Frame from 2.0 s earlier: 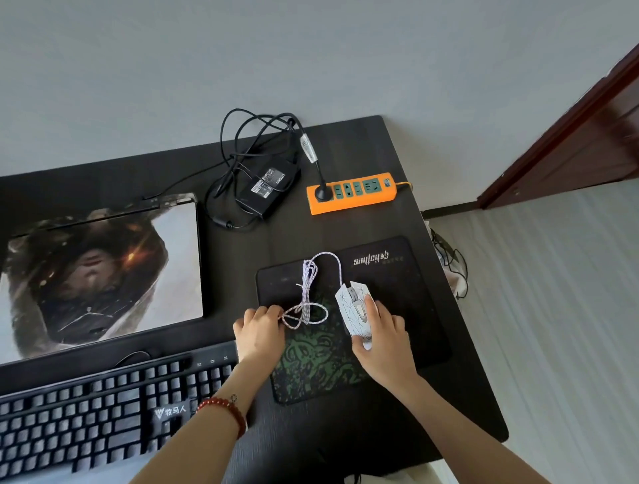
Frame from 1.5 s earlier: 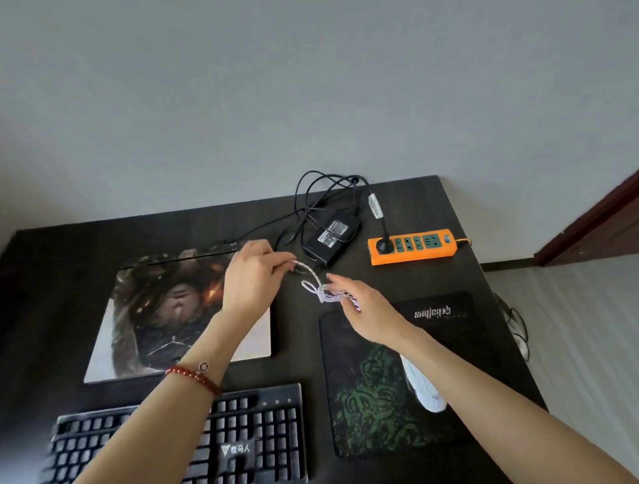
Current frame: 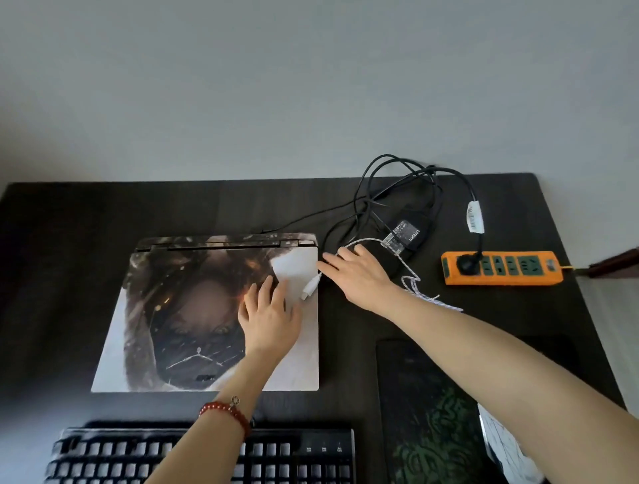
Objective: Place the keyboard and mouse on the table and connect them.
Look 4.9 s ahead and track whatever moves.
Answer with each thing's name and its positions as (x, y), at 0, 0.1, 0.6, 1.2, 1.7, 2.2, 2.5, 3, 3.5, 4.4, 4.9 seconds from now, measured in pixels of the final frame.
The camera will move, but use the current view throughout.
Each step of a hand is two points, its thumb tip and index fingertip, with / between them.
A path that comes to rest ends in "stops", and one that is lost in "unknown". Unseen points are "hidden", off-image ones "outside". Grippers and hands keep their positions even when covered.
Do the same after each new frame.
white braided mouse cable: (411, 285) (414, 290) (425, 305) (423, 307) (421, 306) (421, 306) (421, 307) (421, 304) (391, 293) stops
black keyboard: (200, 461) (200, 461) (200, 461) (200, 461) (200, 461) (200, 461) (200, 461) (200, 461) (200, 461) (200, 461) outside
black keyboard USB cable: (250, 429) (250, 429) (250, 429) (250, 429) (250, 429) (250, 429) (250, 429) (250, 429) (250, 429) outside outside
left hand: (294, 300)/(284, 278) (299, 305)/(286, 281) (297, 309)/(284, 283) (296, 309)/(283, 283) (296, 308)/(283, 283) (295, 308)/(283, 283) (296, 308)/(283, 284) (295, 309)/(283, 284) (289, 317)/(283, 294) outside outside
right hand: (344, 273)/(323, 257) (342, 276)/(333, 274) (336, 303)/(338, 294) (343, 301)/(336, 290) (334, 303)/(333, 290) (335, 302)/(332, 298) (332, 305)/(330, 301) (330, 304)/(327, 301) (335, 342)/(329, 320) outside/(101, 440) (39, 471)/(90, 410)

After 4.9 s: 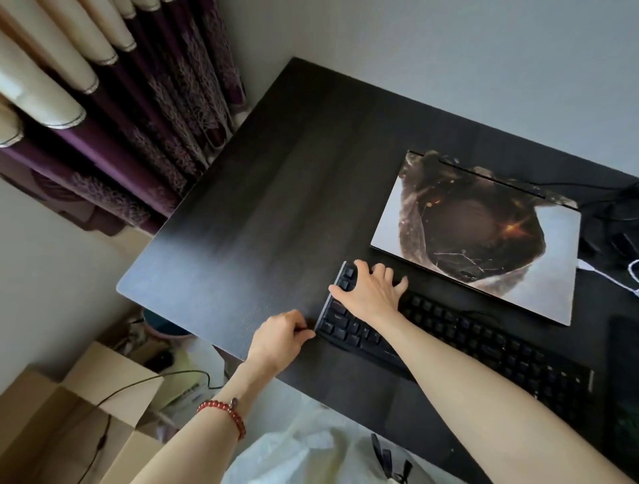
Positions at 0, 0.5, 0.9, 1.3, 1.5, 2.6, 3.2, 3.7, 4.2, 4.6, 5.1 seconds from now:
black keyboard: (449, 344) (446, 365) (406, 282) stops
black keyboard USB cable: (308, 329) (317, 241) (319, 258) (286, 183) (286, 104) hidden outside (510, 56) (431, 122) (299, 133) (312, 154)
left hand: (311, 327)/(303, 329) (294, 241)/(293, 241) (303, 262)/(305, 262) (215, 226)/(219, 229) (255, 116)/(257, 113) unknown
right hand: (330, 284)/(357, 260) (317, 314)/(339, 292) (334, 262)/(326, 255) (364, 190)/(355, 170) (315, 115)/(298, 102) outside outside (476, 68)/(517, 43) (439, 184)/(439, 180) (404, 54)/(374, 85) (363, 146)/(364, 138)

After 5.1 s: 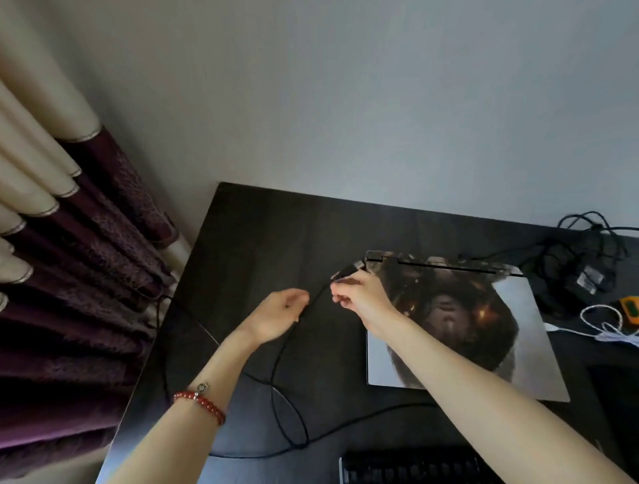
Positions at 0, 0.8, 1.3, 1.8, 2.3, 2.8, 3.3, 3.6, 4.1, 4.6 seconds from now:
black keyboard USB cable: (290, 334) (358, 326) (312, 387) (316, 401) (318, 406) stops
left hand: (306, 295)/(311, 296) (316, 291)/(311, 313) (326, 299)/(328, 282) (344, 323)/(348, 312) stops
right hand: (333, 290)/(332, 284) (372, 300)/(361, 297) (386, 314)/(386, 304) (387, 317)/(385, 305) (387, 319)/(386, 304) (388, 318)/(386, 304) (387, 319)/(386, 304) (387, 320)/(386, 305) (422, 316)/(433, 298) (427, 316)/(439, 299)

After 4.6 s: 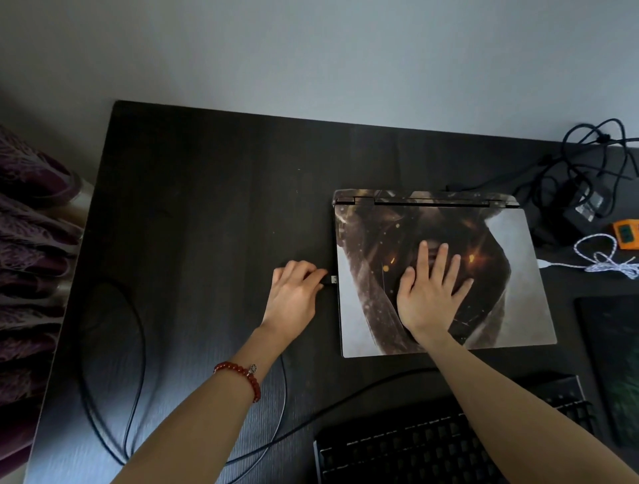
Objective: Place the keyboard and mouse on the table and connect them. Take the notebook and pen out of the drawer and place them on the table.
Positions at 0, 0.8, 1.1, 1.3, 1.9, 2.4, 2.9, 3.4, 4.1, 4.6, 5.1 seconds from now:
black keyboard USB cable: (285, 384) (287, 385) (286, 385) (283, 385) (287, 384) (288, 397) (288, 397) hidden hidden hidden hidden
left hand: (314, 287)/(321, 273) (315, 288)/(320, 277) (315, 288)/(323, 275) (315, 287)/(323, 274) (320, 285)/(327, 273) (322, 301)/(324, 266) (481, 351)/(467, 318) outside unknown
right hand: (410, 269)/(424, 245) (411, 268)/(424, 246) (410, 268)/(424, 246) (411, 268)/(424, 246) (411, 269)/(424, 247) (411, 269)/(424, 242) (571, 399)/(549, 366) outside unknown

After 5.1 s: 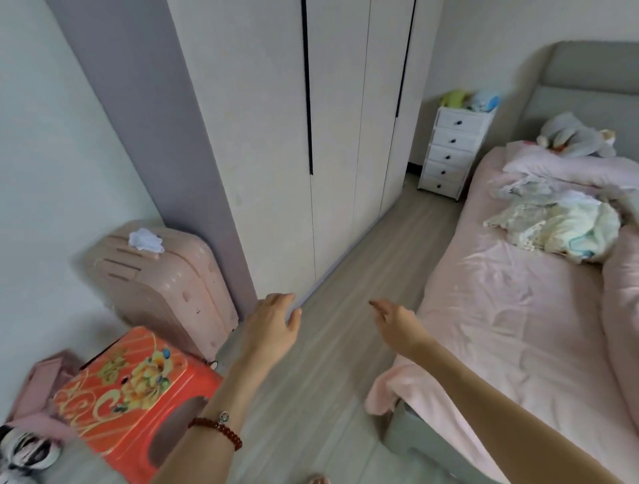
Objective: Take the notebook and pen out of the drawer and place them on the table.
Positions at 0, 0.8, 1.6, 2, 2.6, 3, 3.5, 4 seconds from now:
left hand: (297, 306)/(292, 298) (399, 129)/(397, 126) (454, 99)/(453, 100) (450, 106)/(451, 101) (447, 117)/(450, 112) (449, 115)/(448, 116) (442, 124)/(444, 122) (445, 120)/(443, 123)
right hand: (375, 310)/(368, 303) (433, 136)/(433, 132) (480, 104)/(481, 105) (476, 106)/(477, 108) (459, 122)/(457, 127) (458, 122)/(456, 126) (457, 125)/(459, 124) (459, 128)/(457, 131)

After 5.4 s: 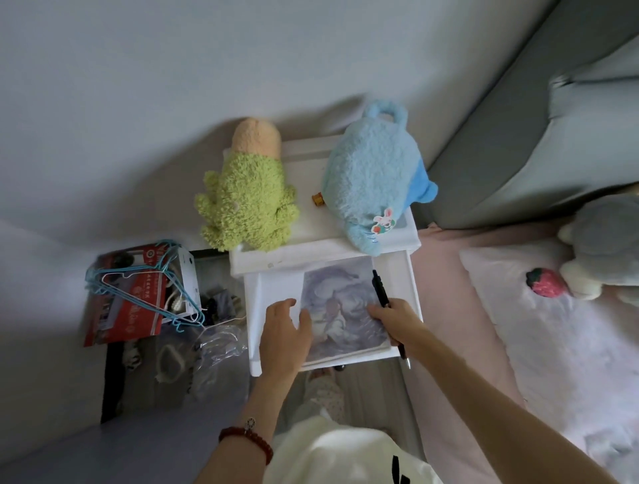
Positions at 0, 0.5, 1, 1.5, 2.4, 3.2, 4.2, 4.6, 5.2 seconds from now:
white drawer with black knob: (334, 314) (326, 318) (323, 290) (324, 277) hidden hidden hidden hidden hidden
black pen: (389, 314) outside (563, 385) (604, 323) hidden hidden hidden hidden hidden
purple illustrated notebook: (344, 309) (444, 399) (443, 308) (457, 273) hidden hidden hidden hidden hidden
left hand: (303, 307)/(294, 296) (320, 386)/(323, 363) (322, 308)/(317, 270) (311, 277)/(312, 245) outside unknown
right hand: (368, 310)/(378, 317) (449, 355)/(452, 369) (457, 311)/(450, 300) (465, 300)/(458, 290) outside unknown

